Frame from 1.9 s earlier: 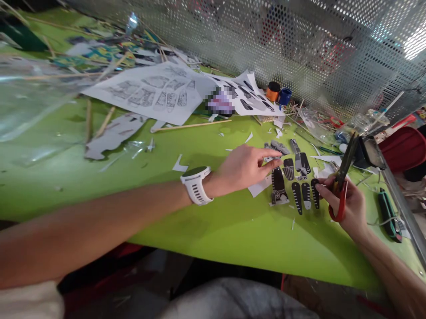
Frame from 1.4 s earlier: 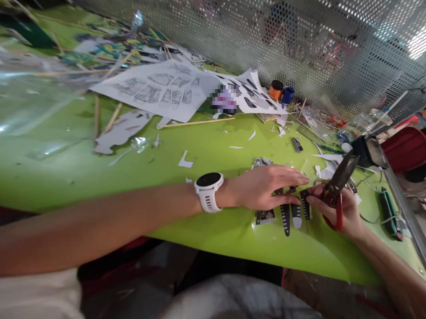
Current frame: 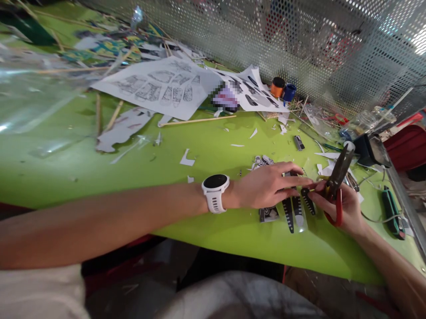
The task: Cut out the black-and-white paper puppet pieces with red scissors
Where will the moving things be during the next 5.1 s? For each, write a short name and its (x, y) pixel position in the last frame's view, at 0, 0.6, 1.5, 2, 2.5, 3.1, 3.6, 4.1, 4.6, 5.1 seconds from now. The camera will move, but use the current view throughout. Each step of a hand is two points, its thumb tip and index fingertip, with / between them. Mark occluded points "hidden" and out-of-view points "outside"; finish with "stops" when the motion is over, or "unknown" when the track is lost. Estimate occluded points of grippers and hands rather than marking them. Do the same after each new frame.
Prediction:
red-handled scissors: (336, 183) (330, 183) (336, 190) (331, 182) (335, 175) (336, 175) (318, 186) (330, 184) (331, 188) (325, 192)
clear sheet of black-and-white puppet pieces: (280, 199) (280, 200) (261, 205) (267, 209) (272, 212) (275, 209) (268, 210) (275, 216) (274, 199) (274, 202)
black puppet limb piece with white notches: (308, 201) (306, 201) (296, 184) (303, 189) (302, 185) (299, 178) (296, 181) (292, 180) (287, 164) (290, 168)
left hand: (298, 192)/(310, 187) (295, 198)/(312, 173) (283, 185)/(287, 179) (284, 190)/(294, 185) (285, 194)/(301, 189) (287, 191)/(295, 178) (283, 182)/(290, 182) (285, 186)/(289, 184) (275, 176)/(285, 169) (280, 174)/(287, 174)
right hand: (308, 197)/(315, 193) (305, 199)/(311, 192) (325, 199)/(324, 193) (311, 195)/(318, 188) (310, 184)/(320, 180) (316, 182)/(320, 180) (302, 201)/(307, 194) (309, 195)/(314, 189) (324, 202)/(335, 197) (322, 203)/(327, 198)

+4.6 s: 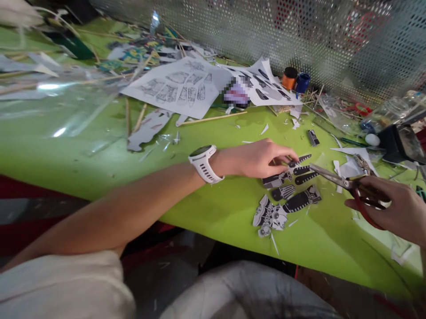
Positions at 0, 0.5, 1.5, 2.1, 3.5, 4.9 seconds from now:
red-handled scissors: (349, 187) (342, 191) (332, 191) (332, 192) (353, 179) (358, 166)
clear sheet of black-and-white puppet pieces: (286, 197) (286, 200) (287, 204) (286, 208) (297, 183) (276, 152)
black puppet limb piece with white notches: (300, 160) (304, 165) (305, 175) (304, 183) (306, 155) (327, 171)
left hand: (288, 173)/(298, 165) (292, 171)/(300, 171) (291, 170)/(300, 176) (293, 172)/(304, 178) (296, 156)/(300, 156) (265, 149)/(279, 144)
right hand: (341, 201)/(354, 197) (338, 203)/(344, 197) (331, 202)/(340, 199) (336, 200)/(335, 197) (339, 196)/(350, 191) (330, 182)/(341, 175)

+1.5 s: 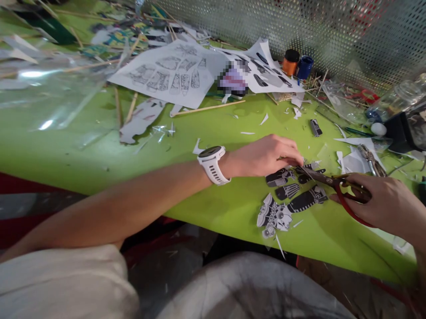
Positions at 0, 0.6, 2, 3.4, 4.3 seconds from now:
red-handled scissors: (335, 183) (334, 184) (357, 171) (363, 157) (341, 172)
clear sheet of black-and-white puppet pieces: (289, 196) (287, 200) (299, 175) (278, 144) (266, 134)
black puppet limb piece with white notches: (308, 167) (306, 175) (309, 146) (330, 163) (310, 170)
left hand: (293, 162)/(302, 168) (295, 164)/(306, 170) (298, 147)/(302, 147) (266, 140)/(280, 135) (310, 168)/(305, 162)
right hand: (334, 194)/(342, 191) (338, 192)/(337, 189) (342, 188)/(353, 182) (334, 173)/(345, 166) (319, 187)/(326, 181)

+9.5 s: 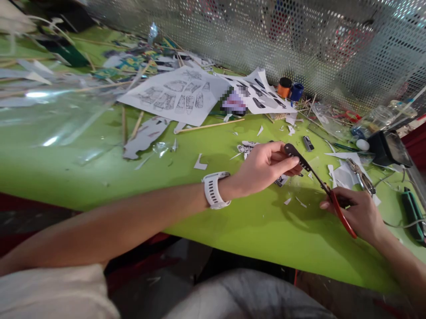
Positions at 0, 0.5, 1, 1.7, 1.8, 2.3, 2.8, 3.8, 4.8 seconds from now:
black puppet limb piece with white notches: (298, 157) (299, 161) (300, 163) (301, 168) (301, 168) (303, 170) (303, 170) (304, 176) (299, 166)
left hand: (307, 167)/(297, 163) (307, 170)/(297, 173) (307, 172)/(297, 177) (304, 174)/(298, 181) (304, 174)/(298, 182) (304, 176)/(299, 183) (305, 177)/(299, 183) (307, 181)/(299, 186) (304, 167)/(302, 167)

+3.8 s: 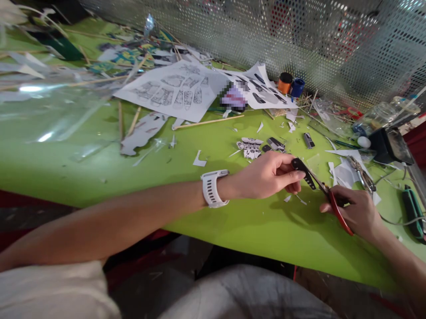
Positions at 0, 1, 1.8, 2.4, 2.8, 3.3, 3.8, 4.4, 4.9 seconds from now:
red-handled scissors: (329, 191) (331, 188) (333, 190) (332, 189) (335, 180) (324, 178) (323, 180) (329, 178) (343, 175)
black puppet limb piece with white notches: (304, 173) (299, 163) (301, 168) (300, 168) (298, 165) (287, 148) (284, 148) (287, 148) (286, 152)
left hand: (308, 179)/(299, 184) (304, 164)/(302, 164) (306, 169)/(303, 169) (305, 168)/(303, 169) (302, 166)/(301, 167) (292, 161)/(294, 154) (288, 153)/(289, 158) (290, 158)/(295, 153) (291, 152)/(294, 156)
right hand: (316, 203)/(328, 207) (317, 200)/(329, 205) (319, 202)/(327, 205) (320, 198)/(330, 204) (323, 184)/(336, 197) (321, 184)/(331, 185) (322, 187)/(331, 186) (324, 183)/(335, 184) (330, 180)/(342, 185)

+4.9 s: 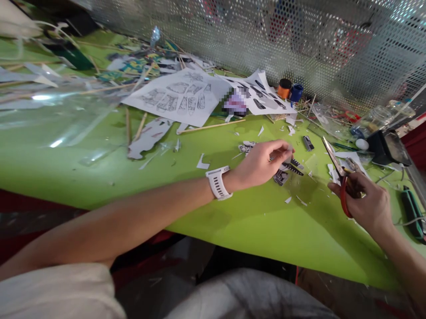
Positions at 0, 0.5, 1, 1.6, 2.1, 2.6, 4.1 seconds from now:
red-handled scissors: (342, 176) (334, 186) (335, 188) (333, 189) (333, 188) (342, 183) (351, 168)
black puppet limb piece with white notches: (286, 154) (300, 156) (301, 158) (301, 161) (301, 162) (305, 178) (317, 173)
left hand: (292, 155)/(294, 158) (299, 162)/(301, 163) (300, 164)/(303, 164) (301, 167)/(304, 166) (302, 167)/(304, 166) (306, 182)/(307, 182) (302, 197)/(306, 195)
right hand: (329, 182)/(342, 186) (322, 192)/(330, 196) (322, 195)/(328, 198) (319, 198)/(329, 200) (319, 198)/(328, 200) (321, 198)/(329, 195) (328, 181)/(335, 178)

